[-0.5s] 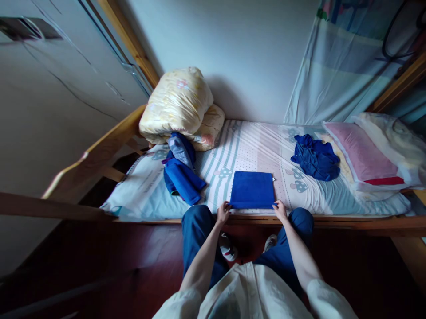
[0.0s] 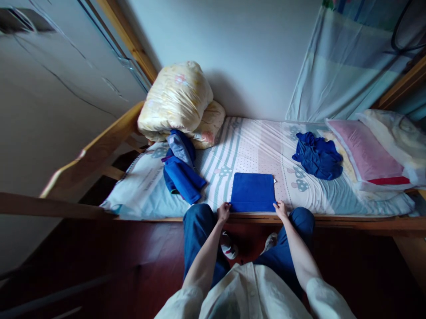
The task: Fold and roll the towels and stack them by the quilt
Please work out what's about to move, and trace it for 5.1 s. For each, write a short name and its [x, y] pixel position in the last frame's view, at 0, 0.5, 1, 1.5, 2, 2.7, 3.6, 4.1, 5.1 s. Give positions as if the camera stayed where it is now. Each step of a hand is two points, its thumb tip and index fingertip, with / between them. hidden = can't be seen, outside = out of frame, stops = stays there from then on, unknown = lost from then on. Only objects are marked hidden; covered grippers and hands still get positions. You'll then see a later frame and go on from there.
left hand: [229, 203]/[230, 204] [229, 204]/[231, 206] [229, 204]/[231, 205] [239, 213]/[241, 203] [235, 209]/[240, 202] [233, 216]/[239, 210] [233, 202]/[233, 202] [232, 204]/[231, 204] [232, 212]/[239, 202]
right hand: [273, 203]/[274, 203] [274, 203]/[273, 205] [274, 203]/[274, 204] [264, 211]/[262, 203] [270, 208]/[264, 203] [272, 212]/[266, 210] [272, 202]/[271, 201] [272, 202]/[274, 206] [272, 210]/[266, 202]

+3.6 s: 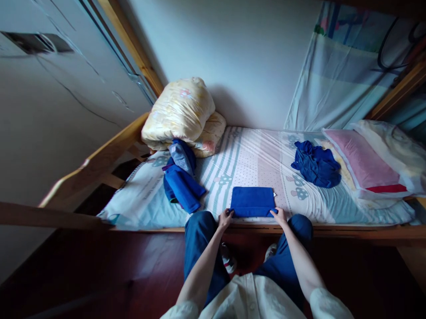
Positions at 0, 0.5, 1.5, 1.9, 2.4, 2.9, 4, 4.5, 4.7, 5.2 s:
royal blue towel: [253, 202] [253, 205] [253, 205] [253, 208] stops
left hand: [233, 211]/[233, 211] [232, 213]/[231, 213] [231, 222]/[239, 211] [231, 224]/[238, 216] [231, 222]/[236, 213] [232, 211]/[231, 210] [234, 220]/[241, 211] [232, 225]/[238, 216] [231, 226]/[238, 218] [230, 215]/[234, 208]
right hand: [272, 211]/[271, 209] [272, 211]/[274, 215] [272, 219]/[266, 211] [274, 220]/[267, 216] [273, 218]/[268, 213] [273, 211]/[273, 212] [270, 220]/[265, 210] [274, 222]/[267, 216] [275, 223]/[268, 217] [274, 213]/[272, 209]

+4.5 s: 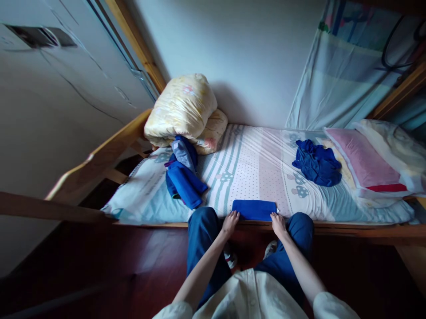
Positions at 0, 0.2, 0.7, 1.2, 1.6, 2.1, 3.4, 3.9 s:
royal blue towel: [254, 210] [255, 210] [255, 208] [255, 208] [255, 208] [256, 207] [218, 157] [201, 158]
left hand: [233, 221]/[239, 213] [232, 222]/[240, 215] [231, 211]/[235, 205] [232, 203]/[233, 205] [234, 205]/[233, 203] [237, 205]/[236, 201] [223, 173]/[214, 168] [207, 169]/[199, 166]
right hand: [275, 219]/[268, 213] [276, 220]/[269, 214] [274, 210]/[273, 206] [273, 206]/[274, 209] [273, 205]/[274, 208] [271, 209]/[274, 212] [199, 151]/[206, 151] [184, 155]/[190, 151]

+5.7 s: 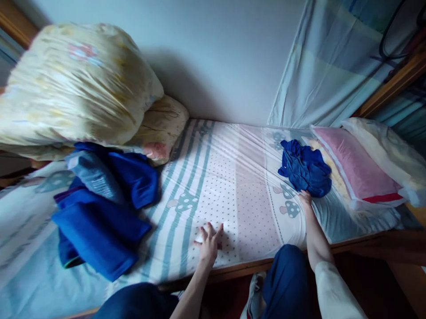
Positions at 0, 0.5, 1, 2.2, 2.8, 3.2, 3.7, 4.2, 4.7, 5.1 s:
long lighter blue towel: hidden [306, 177] [248, 303] outside outside outside outside outside [251, 300] [254, 209]
left hand: [214, 242]/[221, 224] [215, 243]/[221, 224] [230, 258]/[238, 244] unknown

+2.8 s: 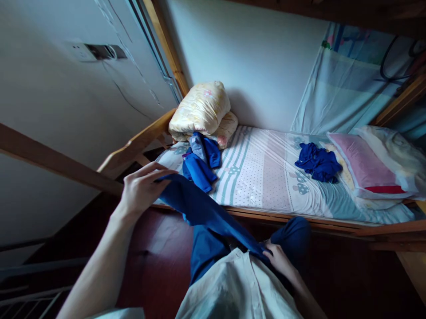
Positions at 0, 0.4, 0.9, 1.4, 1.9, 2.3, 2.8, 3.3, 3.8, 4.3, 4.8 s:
long lighter blue towel: [212, 214] [232, 201] [255, 204] [268, 231] [266, 201] [272, 164] [263, 181] [264, 185] [261, 181] stops
left hand: [172, 173]/[178, 176] [163, 179]/[169, 182] [175, 186]/[181, 188] [185, 217]/[192, 218] [216, 173]/[216, 177] [214, 161]/[218, 159] [220, 194]/[225, 193] [216, 199]/[220, 198] [246, 191]/[245, 184] stops
right hand: [262, 252]/[260, 254] [310, 209]/[308, 210] [343, 212]/[340, 213] [358, 237]/[359, 244] [327, 188]/[330, 193] [326, 177]/[324, 176] [304, 201]/[300, 201] [307, 209]/[303, 208] [258, 190]/[257, 184] [260, 191]/[262, 183] [296, 194]/[299, 189]

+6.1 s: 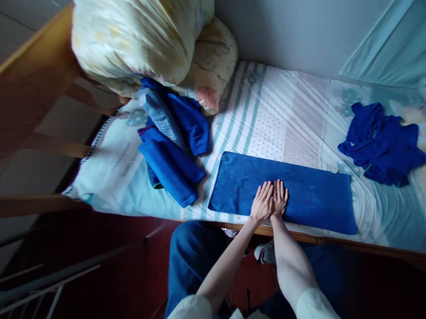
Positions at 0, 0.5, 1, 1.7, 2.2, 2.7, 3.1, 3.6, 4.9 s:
left hand: [269, 197]/[271, 183] [219, 185]/[219, 172] [272, 184]/[275, 173] [249, 174]/[248, 161] [248, 173]/[249, 160] [249, 174]/[248, 161] [249, 174]/[248, 161] [249, 174]/[248, 161] [279, 175]/[280, 168]
right hand: [271, 193]/[274, 180] [270, 192]/[274, 179] [268, 193]/[273, 180] [270, 193]/[274, 179] [270, 192]/[272, 179] [322, 183]/[325, 173] [334, 180]/[339, 173] [287, 222]/[282, 225] [276, 210]/[276, 216]

